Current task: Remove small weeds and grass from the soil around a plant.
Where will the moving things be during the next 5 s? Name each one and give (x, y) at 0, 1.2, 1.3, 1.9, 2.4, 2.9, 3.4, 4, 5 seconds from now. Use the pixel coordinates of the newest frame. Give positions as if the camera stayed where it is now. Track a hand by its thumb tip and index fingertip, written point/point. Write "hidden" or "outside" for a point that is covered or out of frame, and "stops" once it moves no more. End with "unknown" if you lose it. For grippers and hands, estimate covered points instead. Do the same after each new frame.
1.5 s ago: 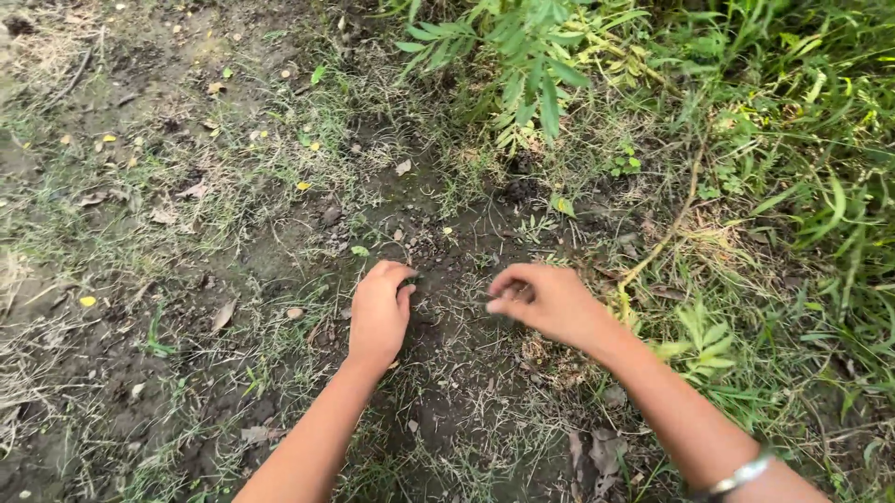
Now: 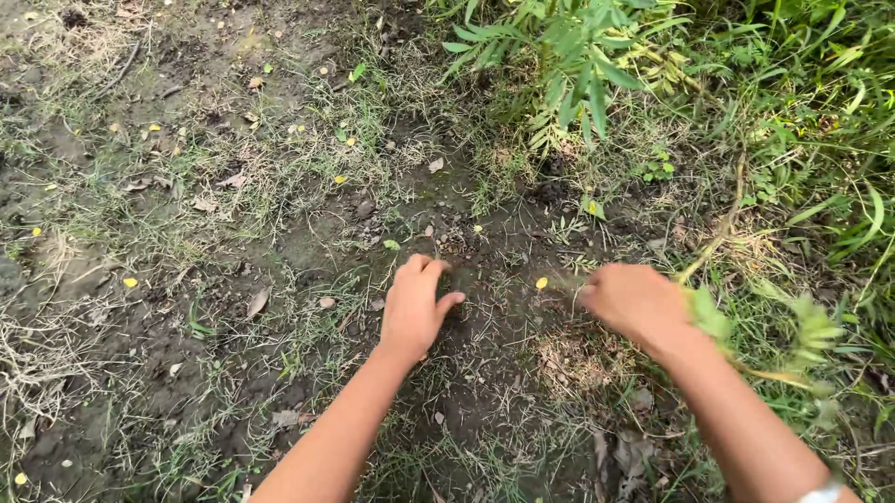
left hand: (459, 298)/(446, 268) (453, 314)/(460, 307) (451, 311)/(455, 306) (413, 295)/(402, 276) (450, 292)/(438, 272) (517, 345)/(509, 312) (488, 330)/(482, 312) (485, 331)/(478, 308) (491, 340)/(486, 333)
right hand: (585, 293)/(594, 295) (463, 332)/(457, 293) (462, 324)/(458, 296) (468, 305)/(466, 296) (513, 322)/(515, 315) (631, 315)/(626, 298) (501, 330)/(497, 309) (505, 335)/(510, 327) (504, 344)/(503, 321)

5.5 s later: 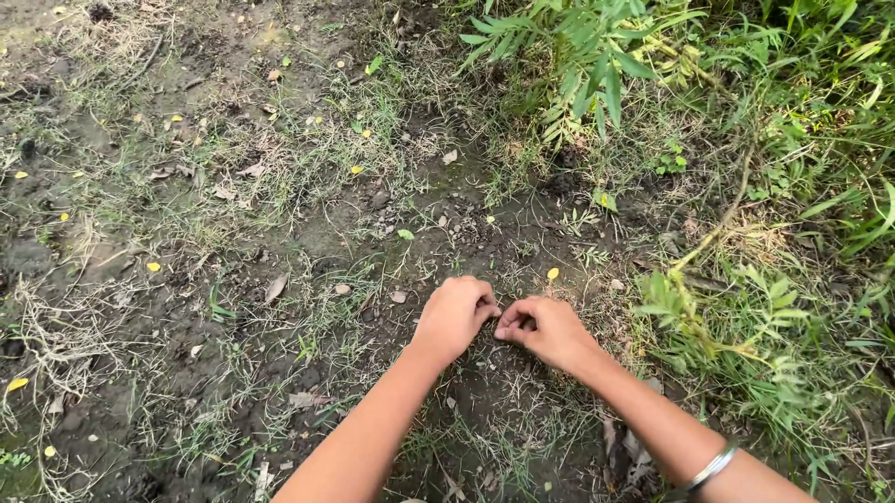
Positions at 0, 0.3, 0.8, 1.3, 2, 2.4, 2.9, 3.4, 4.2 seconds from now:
left hand: (493, 311)/(488, 304) (501, 313)/(490, 290) (491, 327)/(481, 289) (457, 335)/(461, 287) (461, 271)/(459, 216) (476, 257)/(460, 216) (478, 246)/(467, 213) (450, 239)/(462, 225) (451, 223)/(457, 219)
right hand: (497, 339)/(503, 331) (534, 314)/(542, 308) (558, 311)/(567, 308) (611, 337)/(596, 289) (483, 232)/(484, 185) (505, 237)/(523, 194) (506, 240)/(502, 214) (504, 238)/(507, 231) (514, 245)/(513, 235)

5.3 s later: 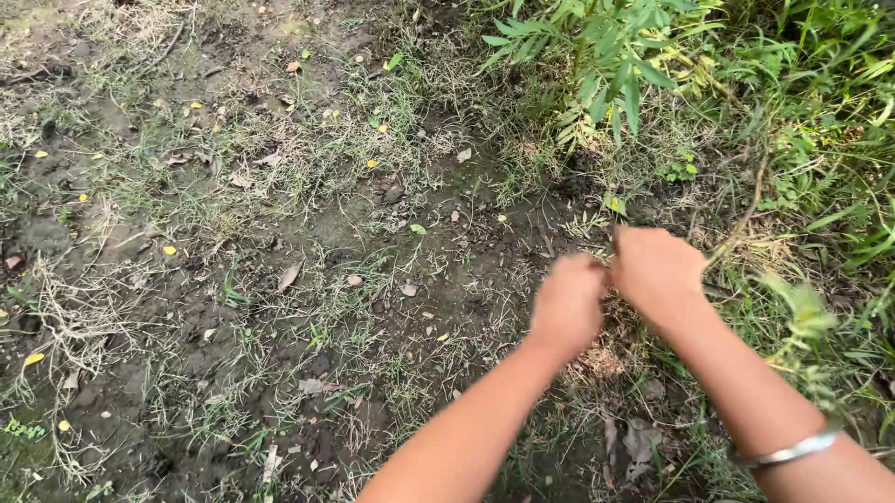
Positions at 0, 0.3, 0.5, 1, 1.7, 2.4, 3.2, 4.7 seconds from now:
left hand: (583, 296)/(606, 286) (505, 251)/(499, 198) (491, 241)/(486, 206) (503, 231)/(506, 231) (515, 225)/(515, 221) (619, 294)/(634, 274) (464, 237)/(474, 209) (528, 186)/(536, 173)
right hand: (615, 276)/(623, 259) (534, 247)/(557, 193) (522, 238)/(532, 197) (511, 241)/(516, 220) (510, 239)/(506, 213) (667, 291)/(665, 272) (554, 264)/(542, 224) (557, 180)/(549, 143)

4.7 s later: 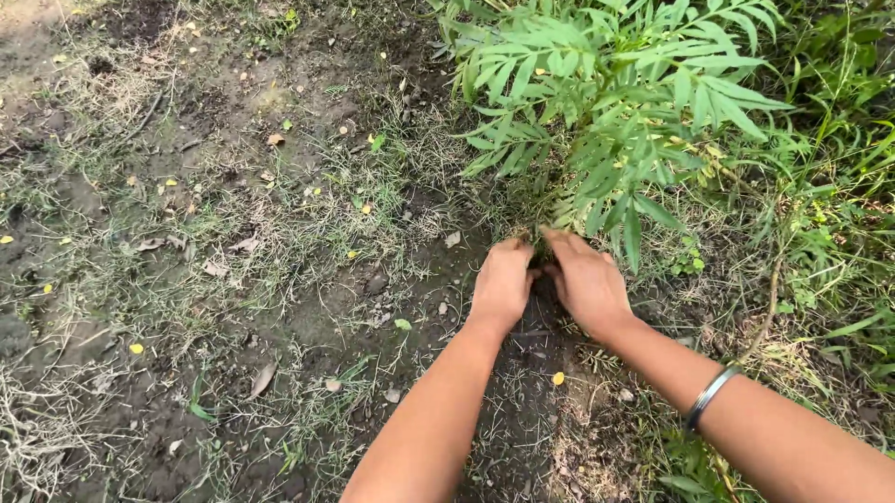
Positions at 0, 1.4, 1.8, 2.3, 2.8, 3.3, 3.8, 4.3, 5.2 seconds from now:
small tuft of thin grass and weeds: hidden hidden hidden hidden hidden hidden hidden (625, 300) (594, 283)
left hand: (523, 271)/(531, 257) (525, 291)/(533, 261) (610, 368)/(623, 352) (562, 327)/(579, 283) (570, 318)/(585, 302) (573, 329)/(585, 290) (614, 363)/(633, 345) (586, 330)/(609, 305) (570, 302)/(586, 280)
right hand: (555, 268)/(544, 228) (544, 302)/(552, 302) (663, 367)/(666, 367) (585, 343)/(594, 296) (604, 295)/(589, 312) (611, 295)/(616, 325) (716, 412)/(718, 416) (674, 319)/(666, 304) (595, 279)/(593, 283)

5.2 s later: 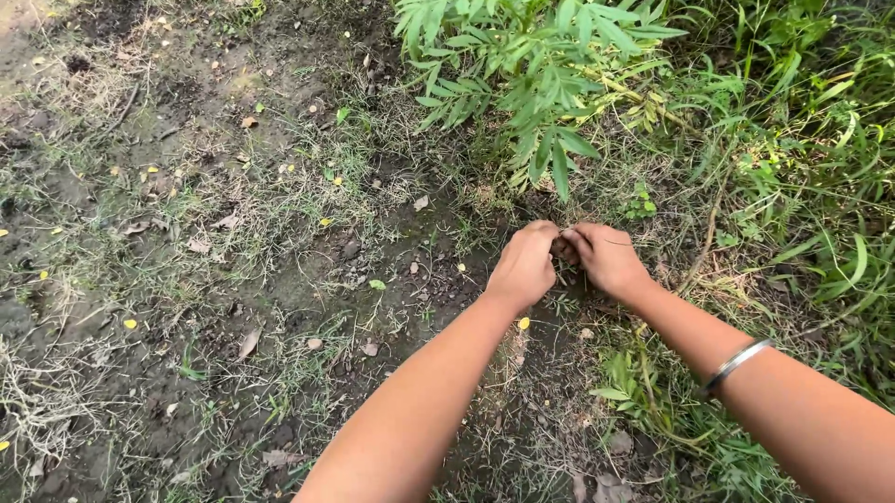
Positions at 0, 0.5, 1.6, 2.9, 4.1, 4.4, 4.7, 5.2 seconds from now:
small tuft of thin grass and weeds: (565, 238) (569, 247) (663, 263) hidden hidden hidden hidden hidden
small tuft of weeds with soil: hidden hidden hidden (603, 244) (781, 322) hidden hidden hidden
left hand: (541, 257)/(555, 234) (550, 262)/(559, 248) (582, 296)/(606, 270) (591, 244)/(611, 232) (746, 336)/(777, 325) (782, 326)/(822, 313) (823, 348)/(854, 327) (871, 403)/outside
right hand: (568, 235)/(568, 240) (568, 242)/(571, 258) (673, 269)/(681, 268) (594, 251)/(607, 268) (774, 351)/(771, 340) (853, 367)/(853, 343) (885, 385)/outside (867, 414)/(864, 415)

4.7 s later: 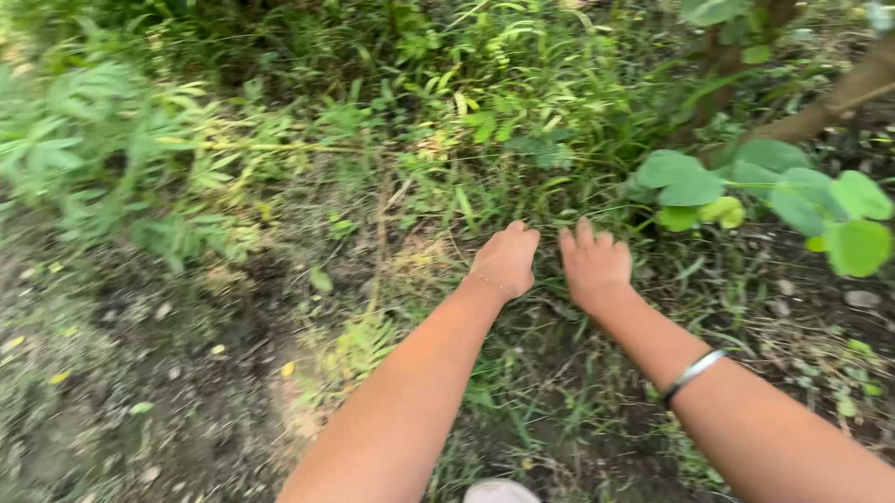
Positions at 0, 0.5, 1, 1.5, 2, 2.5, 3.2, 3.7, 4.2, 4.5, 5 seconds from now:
clump of long green grass: (562, 224) (599, 239) (592, 268) (606, 256) (608, 257) (639, 248) (667, 240) (657, 242) (720, 278) (765, 334) (784, 331)
left hand: (517, 272)/(532, 244) (567, 294)/(585, 253) (564, 351)/(567, 319) (572, 319)/(577, 284) (595, 306)/(600, 292) (640, 304)/(652, 294) (671, 276)/(671, 281) (662, 277)/(664, 282) (803, 299)/(808, 305) (842, 346)/(822, 356) (826, 381)/(806, 314)
right hand: (580, 274)/(569, 228) (594, 298)/(598, 298) (605, 311)/(605, 302) (614, 309)/(610, 300) (618, 300)/(614, 291) (642, 324)/(650, 289) (685, 290)/(691, 295) (668, 287)/(670, 312) (835, 298)/(814, 310) (834, 339)/(832, 353) (807, 357)/(840, 343)

